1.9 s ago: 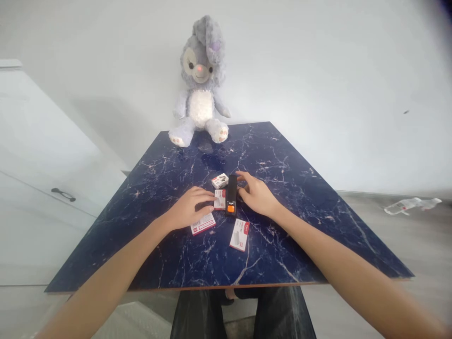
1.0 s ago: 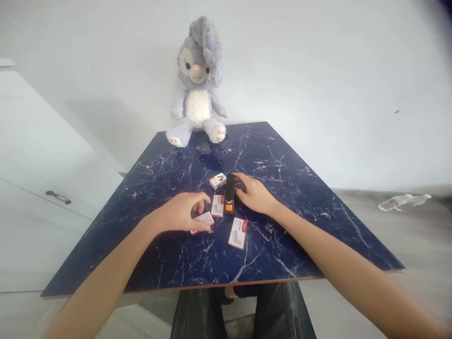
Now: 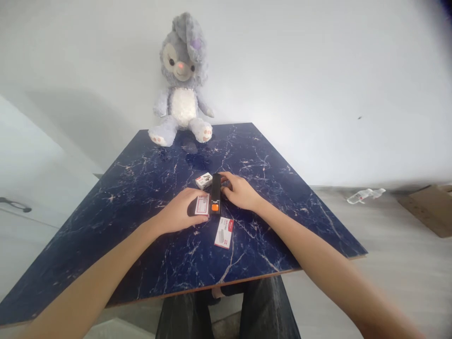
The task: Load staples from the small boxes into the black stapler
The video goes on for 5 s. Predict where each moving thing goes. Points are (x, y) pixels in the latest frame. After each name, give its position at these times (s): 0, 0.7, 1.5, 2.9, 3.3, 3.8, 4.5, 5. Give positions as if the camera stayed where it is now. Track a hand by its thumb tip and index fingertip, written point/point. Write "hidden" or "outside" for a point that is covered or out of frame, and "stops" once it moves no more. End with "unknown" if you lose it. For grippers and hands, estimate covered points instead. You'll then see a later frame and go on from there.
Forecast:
black stapler with orange tip: (216, 193) (221, 192) (221, 189) (224, 193) (223, 193) (223, 193) (255, 160) (270, 165)
red and white staple box: (203, 209) (203, 209) (203, 209) (203, 209) (203, 209) (216, 218) (253, 182) (258, 180)
red and white staple box: (202, 204) (212, 202) (212, 201) (216, 215) (216, 215) (216, 214) (252, 180) (257, 177)
red and white staple box: (224, 233) (224, 233) (227, 221) (214, 203) (214, 203) (214, 202) (250, 172) (256, 170)
small white box with black print: (204, 180) (204, 180) (204, 180) (206, 180) (207, 185) (209, 187) (246, 162) (254, 159)
left hand: (205, 218)/(208, 197) (218, 214)/(216, 179) (216, 213)/(213, 178) (199, 188)/(202, 180) (205, 193)/(208, 185) (210, 223)/(202, 180) (252, 186)/(241, 162) (213, 165)/(214, 162)
right hand: (226, 189)/(218, 177) (231, 187)/(225, 182) (227, 241)/(232, 224) (224, 182)/(221, 178) (224, 183)/(221, 179) (225, 182)/(221, 178) (267, 154)/(266, 152) (255, 157)/(255, 144)

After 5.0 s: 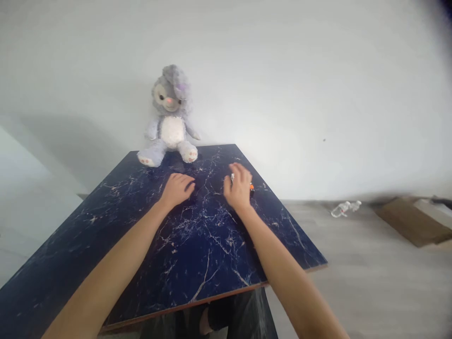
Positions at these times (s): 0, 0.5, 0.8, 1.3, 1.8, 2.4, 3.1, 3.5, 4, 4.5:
left hand: (194, 184)/(196, 182) (174, 184)/(173, 191) (175, 184)/(174, 192) (176, 183)/(173, 193) (168, 181)/(169, 196) (170, 187)/(170, 197) (172, 186)/(172, 196) stops
right hand: (228, 177)/(229, 165) (197, 181)/(200, 182) (195, 182)/(199, 182) (195, 184)/(198, 185) (194, 184)/(197, 186) (190, 182)/(195, 188) (190, 182)/(193, 188) (191, 182)/(194, 187) (190, 182)/(194, 186) (187, 188)/(190, 190)

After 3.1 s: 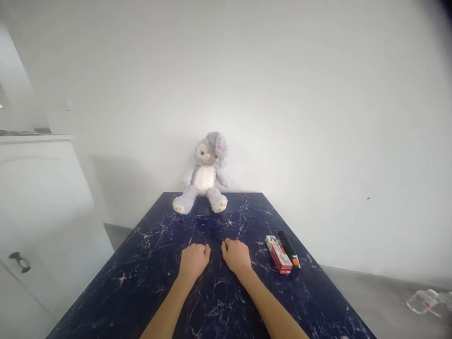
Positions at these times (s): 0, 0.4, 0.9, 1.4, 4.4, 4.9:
left hand: (206, 246)/(203, 258) (207, 245)/(203, 258) (208, 248)/(202, 257) (209, 249)/(203, 258) outside unknown
right hand: (225, 243)/(226, 250) (225, 243)/(227, 249) (226, 245)/(228, 249) (223, 255)/(225, 256) (304, 247)/(294, 247) (294, 245)/(290, 245)

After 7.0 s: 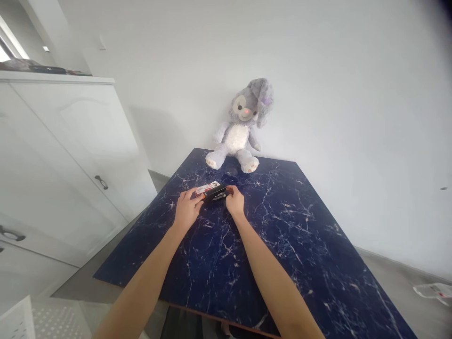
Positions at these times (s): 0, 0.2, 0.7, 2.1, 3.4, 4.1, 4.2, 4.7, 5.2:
red and white staple box: (203, 189) (202, 189) (201, 190) (191, 186) (196, 186) (203, 189) (203, 190) (205, 189) (208, 188)
left hand: (201, 201)/(204, 197) (201, 202)/(203, 195) (201, 201)/(203, 199) (189, 188)/(186, 186) (192, 186)/(191, 184) (197, 187)/(199, 185) (197, 187)/(200, 185) (197, 188)/(200, 184) (200, 191)/(203, 185)
right hand: (232, 197)/(226, 188) (230, 197)/(223, 189) (234, 197)/(229, 188) (232, 195)/(228, 189) (236, 188)/(234, 184) (219, 188)/(216, 186) (221, 187)/(218, 186) (218, 182)/(218, 180) (220, 179)/(222, 178)

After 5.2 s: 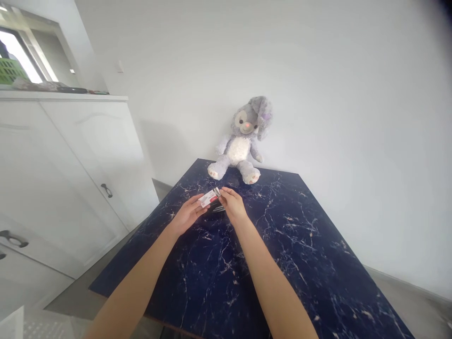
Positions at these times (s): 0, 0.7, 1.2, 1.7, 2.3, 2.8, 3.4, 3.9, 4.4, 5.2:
red and white staple box: hidden hidden hidden hidden hidden hidden (219, 217) (213, 214) (208, 210) (207, 210)
red and white staple box: (209, 199) (212, 198) (211, 198) (195, 200) (196, 198) stops
left hand: (201, 201)/(204, 195) (207, 203)/(208, 197) (205, 203)/(206, 197) (190, 198)/(190, 200) (209, 211)/(207, 206) (194, 203)/(193, 192) (200, 205)/(202, 196) (191, 199)/(192, 193) (201, 206)/(203, 204) (202, 205)/(205, 203)
right hand: (221, 190)/(223, 189) (221, 188)/(221, 188) (219, 191)/(219, 190) (241, 194)/(244, 189) (229, 206)/(235, 194) (231, 206)/(235, 196) (227, 201)/(225, 199) (210, 216)/(215, 220) (214, 214)/(214, 215) (212, 216)/(213, 214)

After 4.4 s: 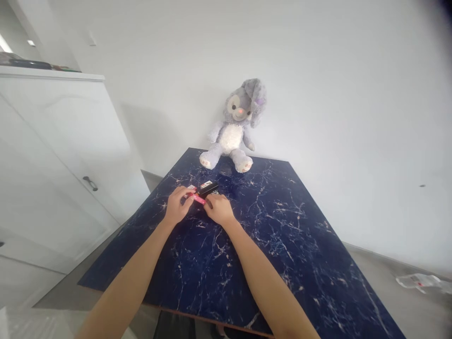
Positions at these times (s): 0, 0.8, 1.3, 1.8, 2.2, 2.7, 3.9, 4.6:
red and white staple box: (200, 200) (199, 200) (199, 200) (200, 200) (200, 200) (200, 200) (200, 198) (214, 199)
red and white staple box: (191, 193) hidden hidden hidden hidden hidden hidden (204, 202)
left hand: (193, 196)/(195, 194) (194, 195)/(197, 193) (195, 195)/(197, 194) (196, 194)/(198, 194) (196, 195)/(198, 194) (196, 195)/(198, 193) (194, 195)/(196, 193) (199, 206)/(201, 198)
right hand: (206, 203)/(207, 204) (205, 205)/(206, 203) (205, 205)/(207, 205) (204, 205)/(207, 204) (205, 205)/(207, 204) (205, 205)/(207, 204) (210, 200)/(207, 201) (224, 195)/(222, 191)

